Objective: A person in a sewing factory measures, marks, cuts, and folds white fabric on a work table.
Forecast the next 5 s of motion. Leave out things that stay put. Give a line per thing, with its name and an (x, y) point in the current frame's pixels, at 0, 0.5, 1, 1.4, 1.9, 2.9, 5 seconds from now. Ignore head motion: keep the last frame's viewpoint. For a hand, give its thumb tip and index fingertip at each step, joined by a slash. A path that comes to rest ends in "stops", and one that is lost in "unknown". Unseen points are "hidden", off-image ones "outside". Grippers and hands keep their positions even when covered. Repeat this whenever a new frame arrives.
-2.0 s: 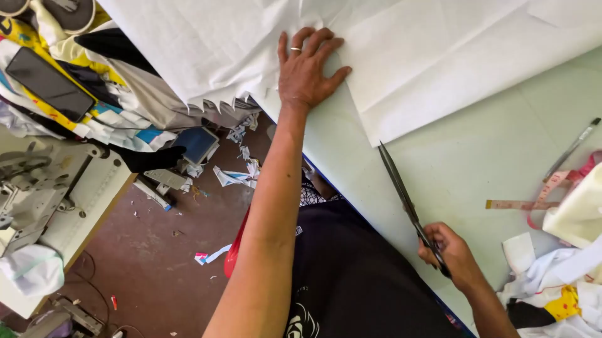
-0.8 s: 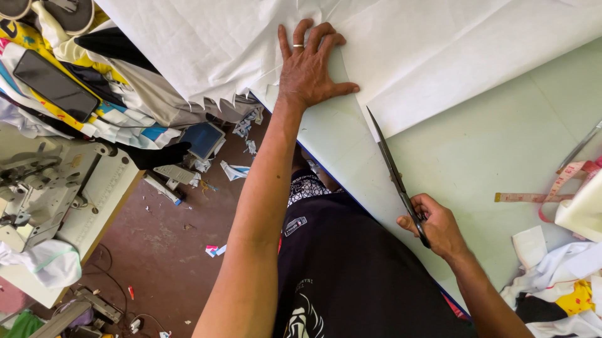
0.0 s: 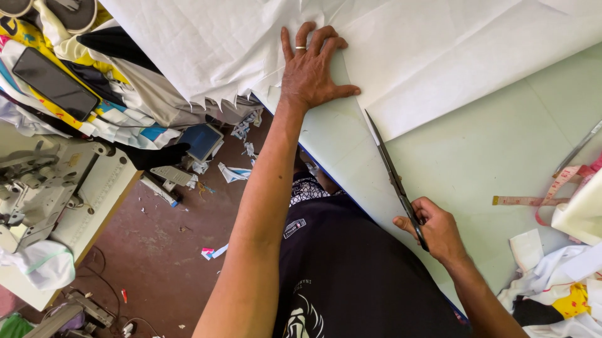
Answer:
large black scissors: (396, 182) (392, 173) (391, 166) (392, 168) (383, 149) (377, 131) hidden
large white fabric sheet: (362, 41) (361, 43) (361, 41) (360, 43) (361, 40) (355, 18) outside
left hand: (359, 94)/(343, 44) (361, 94)/(343, 45) (360, 94)/(344, 44) (331, 64)/(343, 45) (325, 62)/(342, 44) (323, 61)/(337, 31) (340, 61)/(336, 27)
right hand: (393, 219)/(414, 222) (392, 207)/(401, 211) (390, 196)/(401, 201) (389, 203)/(409, 208) (382, 177)/(395, 187) (377, 156)/(390, 167) unknown

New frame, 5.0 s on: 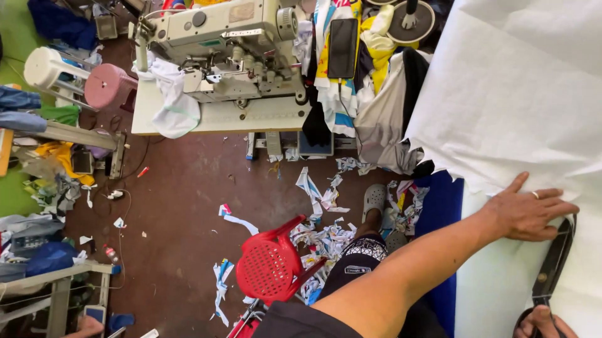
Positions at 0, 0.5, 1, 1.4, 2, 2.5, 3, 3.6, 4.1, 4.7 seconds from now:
large white fabric sheet: (522, 99) (494, 108) (566, 173) (594, 194) (599, 198) outside outside outside outside outside
thin white fabric strip: (562, 261) (562, 261) (562, 261) (562, 261) (562, 261) (562, 261) (562, 261) (562, 261) (562, 261) outside
left hand: (560, 231)/(580, 209) (546, 234)/(570, 218) (533, 236)/(568, 221) (548, 240)/(580, 234) (552, 241)/(583, 238) (556, 242)/(581, 243) (565, 250)/(554, 246) (580, 259)/outside outside outside

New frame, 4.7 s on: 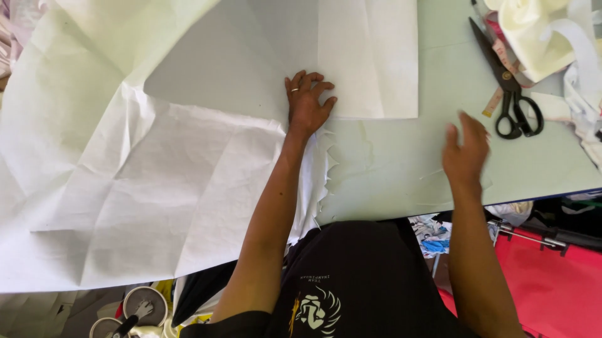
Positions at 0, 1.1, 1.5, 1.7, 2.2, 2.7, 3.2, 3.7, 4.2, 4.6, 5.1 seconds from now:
large black scissors: (508, 83) (508, 83) (508, 83) (508, 83) (508, 83) (504, 79) (501, 86) (480, 121) stops
pink measuring tape: (503, 54) (503, 54) (503, 54) (503, 54) (503, 54) (503, 54) (503, 54) (503, 54) (497, 64) (508, 52) (443, 111)
pen: (480, 13) (480, 13) (480, 13) (480, 13) (480, 13) (480, 13) (480, 13) (476, 24) (493, 77) (504, 82) (359, 111)
large white fabric sheet: (202, 117) (217, 119) (253, 46) (248, 47) (233, 56) (242, 69) (230, 98) (226, 96) (233, 102) (221, 122) (213, 132)
thin white fabric strip: (433, 176) (479, 168) (504, 164) stops
left hand: (331, 99)/(330, 89) (325, 115)/(327, 99) (326, 115)/(330, 99) (324, 115)/(333, 103) (362, 110)/(344, 106) (367, 107)/(353, 98) (364, 109)/(353, 101) (361, 110)/(348, 98) (359, 110)/(340, 96) (331, 107)/(337, 103) (339, 108)/(338, 103)
right hand: (451, 128)/(461, 115) (412, 111)/(424, 89) (411, 112)/(422, 90) (411, 111)/(422, 90) (420, 106)/(430, 90) (515, 93)/(520, 86) (501, 113)/(518, 89) (487, 59)/(485, 50) (515, 87)/(496, 77) (517, 86)/(514, 79) (361, 117)/(359, 114)

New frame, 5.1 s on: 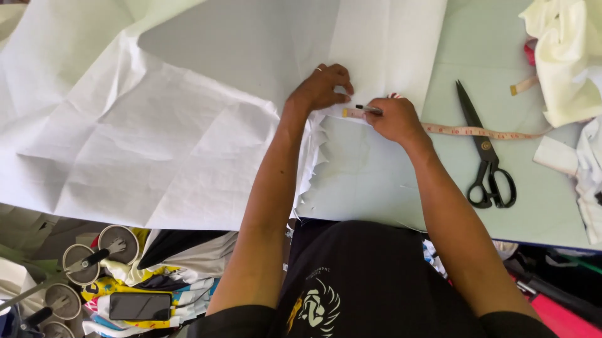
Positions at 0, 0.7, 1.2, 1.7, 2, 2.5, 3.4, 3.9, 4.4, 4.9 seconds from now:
pink measuring tape: (451, 131) (454, 126) (418, 124) (429, 127) (432, 129) (433, 131) (430, 131) (431, 130) (416, 126) (424, 126)
pen: (369, 109) (385, 111) (441, 115) (440, 120) (460, 136) (455, 145) (452, 145) (454, 145) (425, 138) (355, 126)
large white fabric sheet: (216, 94) (227, 82) stops
left hand: (348, 101)/(349, 96) (342, 115)/(350, 95) (340, 115)/(352, 93) (339, 115)/(352, 93) (339, 116)/(352, 94) (336, 119)/(352, 94) (336, 119)/(353, 96) (334, 115)/(355, 97) (329, 107)/(355, 93) (332, 108)/(353, 90)
right hand: (367, 116)/(367, 112) (386, 120)/(386, 110) (422, 127)/(426, 122) (436, 128)/(437, 117) (448, 133)/(458, 129) (445, 135)/(457, 136) (443, 136)/(457, 136) (446, 135)/(458, 135) (428, 134)/(427, 126) (340, 122)/(340, 114)

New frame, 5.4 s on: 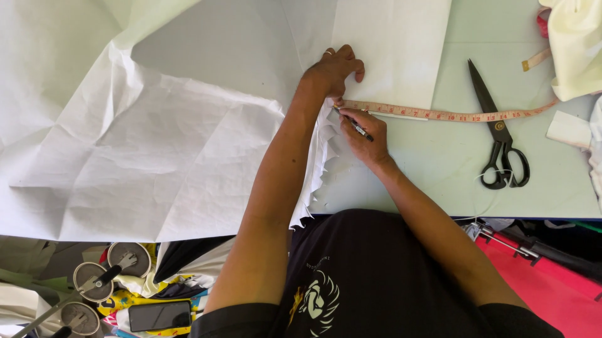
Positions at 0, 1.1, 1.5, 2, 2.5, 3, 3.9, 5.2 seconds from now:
pink measuring tape: (436, 115) (464, 128) (447, 126) (457, 116) (460, 113) stops
pen: (354, 124) (418, 119) (360, 138) (366, 106) (365, 106) (365, 106) (366, 106) (366, 98)
left hand: (335, 103)/(356, 82) (333, 108)/(340, 96) (334, 107)/(340, 101) (339, 116)/(341, 111) (346, 127)/(340, 107) (342, 119)/(339, 106) stops
right hand: (343, 119)/(339, 111) (413, 110)/(406, 108) (363, 134)/(357, 126) (355, 107)/(361, 93) (355, 108)/(359, 94) (356, 108)/(359, 93) (355, 109)/(358, 93) (351, 96)/(347, 93)

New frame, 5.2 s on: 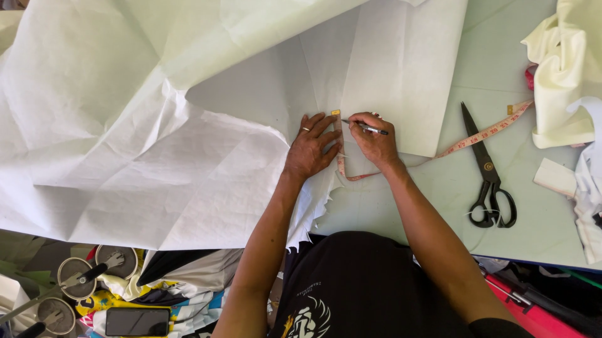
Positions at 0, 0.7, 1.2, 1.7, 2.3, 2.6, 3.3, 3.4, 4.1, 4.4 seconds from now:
pink measuring tape: (453, 148) (452, 150) (451, 149) (452, 149) (452, 148) (454, 149) (465, 170) (466, 173) (470, 162) (476, 163)
pen: (365, 127) (364, 130) (362, 125) (361, 125) (362, 123) (387, 146) (450, 205) (447, 204) (429, 185) (445, 186)
left hand: (339, 143)/(341, 133) (339, 144)/(341, 133) (339, 143)/(341, 133) (339, 143)/(341, 133) (339, 143)/(341, 133) (339, 141)/(340, 132) (322, 128)/(318, 119) (321, 133)/(319, 120) (357, 141)/(368, 133) (360, 146)/(372, 140)
right hand: (352, 124)/(348, 121) (351, 125)/(348, 123) (351, 121)/(347, 117) (351, 120)/(348, 116) (351, 118)/(348, 114) (373, 146)/(368, 137) (437, 203)/(441, 190) (428, 201)/(434, 190) (413, 175)/(413, 168) (422, 172)/(427, 164)

